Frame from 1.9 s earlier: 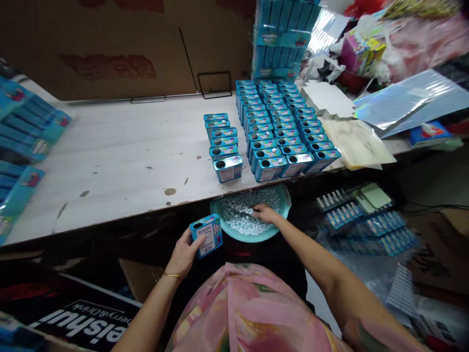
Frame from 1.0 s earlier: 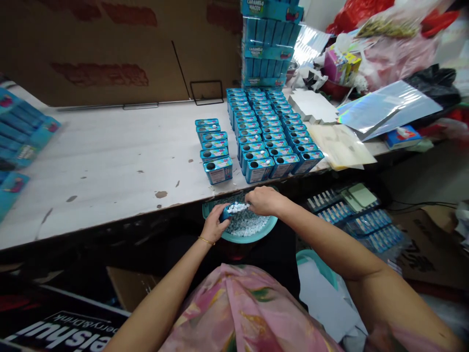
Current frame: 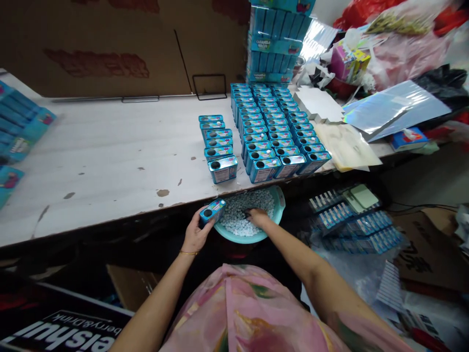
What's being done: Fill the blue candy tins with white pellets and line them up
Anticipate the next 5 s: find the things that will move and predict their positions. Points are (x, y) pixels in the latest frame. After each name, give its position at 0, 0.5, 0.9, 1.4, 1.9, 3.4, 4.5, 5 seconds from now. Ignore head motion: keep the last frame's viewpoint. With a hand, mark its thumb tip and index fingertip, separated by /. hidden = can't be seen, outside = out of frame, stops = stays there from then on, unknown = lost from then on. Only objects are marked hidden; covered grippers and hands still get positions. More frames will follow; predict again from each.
blue candy tin: (212, 212) (215, 211) (230, 212) (229, 210) (214, 212) (222, 210) (230, 211) (218, 214)
long metal scoop: (247, 213) (248, 206) (243, 210) (242, 207) (246, 216) (260, 205) (242, 210) (255, 211)
left hand: (214, 220)/(208, 207) (216, 220)/(212, 206) (228, 219)/(230, 205) (228, 217)/(229, 204) (215, 221)/(212, 208) (221, 218)/(219, 206) (228, 219)/(229, 205) (217, 221)/(215, 210)
right hand: (251, 218)/(247, 213) (260, 212)/(254, 206) (253, 212)/(250, 208) (251, 210)/(251, 206) (249, 219)/(246, 214) (268, 209)/(264, 205) (250, 213)/(250, 210) (262, 214)/(259, 210)

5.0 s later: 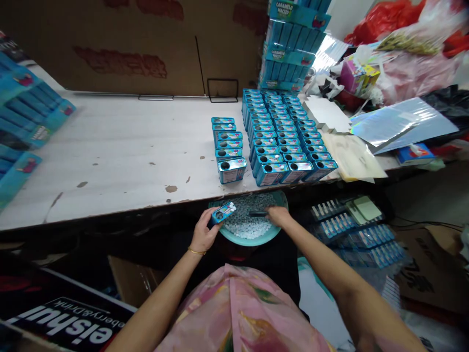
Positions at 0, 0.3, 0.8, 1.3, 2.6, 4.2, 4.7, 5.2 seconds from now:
blue candy tin: (223, 213) (214, 214) (229, 212) (230, 212) (232, 174) (239, 132) stops
long metal scoop: (258, 214) (246, 218) (246, 210) (252, 208) (254, 224) stops
row of blue candy tins: (228, 149) (228, 149) (228, 149) (228, 149) (225, 142) (236, 106) stops
left hand: (221, 221)/(220, 209) (214, 221)/(211, 209) (227, 219)/(229, 206) (227, 220)/(229, 208) (236, 180)/(229, 159) unknown
right hand: (265, 217)/(262, 213) (245, 223)/(241, 217) (259, 214)/(253, 209) (264, 212)/(263, 211) (203, 137)/(208, 119) unknown

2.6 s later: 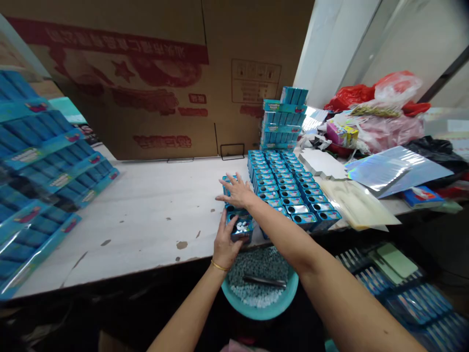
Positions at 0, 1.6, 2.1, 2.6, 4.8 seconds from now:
blue candy tin: (241, 229) (246, 185) stops
row of blue candy tins: (234, 198) (244, 164) stops
blue candy tin: hidden hidden hidden outside (227, 286)

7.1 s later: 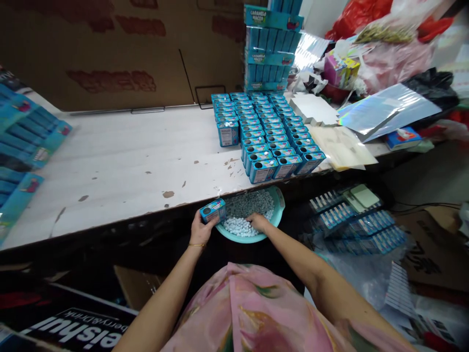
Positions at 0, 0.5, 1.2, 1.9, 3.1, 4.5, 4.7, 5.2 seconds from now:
long metal scoop: (245, 222) (246, 203) (242, 206) (250, 217) (238, 206) (242, 206) (239, 207) (266, 195)
blue candy tin: (213, 211) (222, 209) (229, 209) (214, 212) (227, 212) (223, 211) (226, 211) (213, 194)
left hand: (218, 216)/(210, 210) (224, 215)/(220, 204) (229, 215)/(228, 204) (217, 218)/(208, 210) (229, 217)/(229, 207) (225, 216)/(224, 206) (227, 217)/(226, 206) (215, 201)/(209, 192)
right hand: (253, 223)/(244, 222) (266, 206)/(254, 207) (259, 199)/(253, 200) (256, 220)/(250, 218) (255, 202)/(250, 202) (260, 204)/(252, 205) (256, 205)/(252, 208) (286, 199)/(276, 197)

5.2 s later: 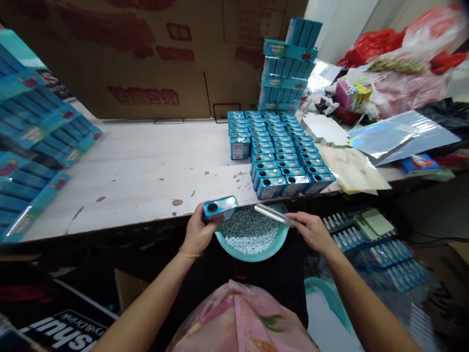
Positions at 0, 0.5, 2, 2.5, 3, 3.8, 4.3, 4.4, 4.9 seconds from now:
long metal scoop: (273, 214) (260, 233) (251, 238) (248, 230) (255, 218) (254, 216) (239, 217) (235, 223) (257, 220)
blue candy tin: (221, 208) (242, 156) stops
blue candy tin: hidden hidden hidden (201, 253) (232, 227) (230, 226) (237, 230) (238, 234) (224, 230)
left hand: (222, 216)/(217, 206) (227, 167)/(219, 154) unknown
right hand: (292, 220)/(282, 217) (275, 237)/(267, 234) (253, 240)/(249, 237) (260, 237)/(254, 233) (271, 219)/(265, 219) (267, 216)/(264, 217) (241, 236)/(242, 229) (245, 237)/(243, 230) (265, 227)/(263, 226)

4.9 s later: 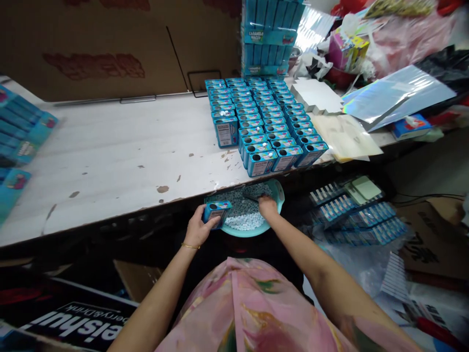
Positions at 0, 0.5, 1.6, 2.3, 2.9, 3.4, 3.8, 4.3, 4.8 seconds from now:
long metal scoop: (251, 198) (237, 217) (238, 199) (245, 197) (239, 217) (244, 203) (231, 201) (246, 197) (242, 214)
blue candy tin: (217, 212) (208, 214) (226, 204) (223, 204) (209, 208) (217, 206) (222, 207) (222, 203) (209, 209)
left hand: (218, 217)/(211, 208) (209, 216)/(202, 208) (228, 211)/(226, 198) (226, 211)/(221, 199) (212, 212)/(202, 203) (218, 213)/(212, 202) (224, 212)/(221, 200) (224, 209)/(220, 199) (211, 215)/(202, 205)
right hand: (260, 205)/(258, 204) (249, 219)/(242, 220) (253, 193)/(248, 192) (263, 194)/(256, 196) (248, 219)/(243, 217) (261, 204)/(253, 203) (245, 197)/(243, 197) (265, 195)/(257, 197) (248, 217)/(242, 216)

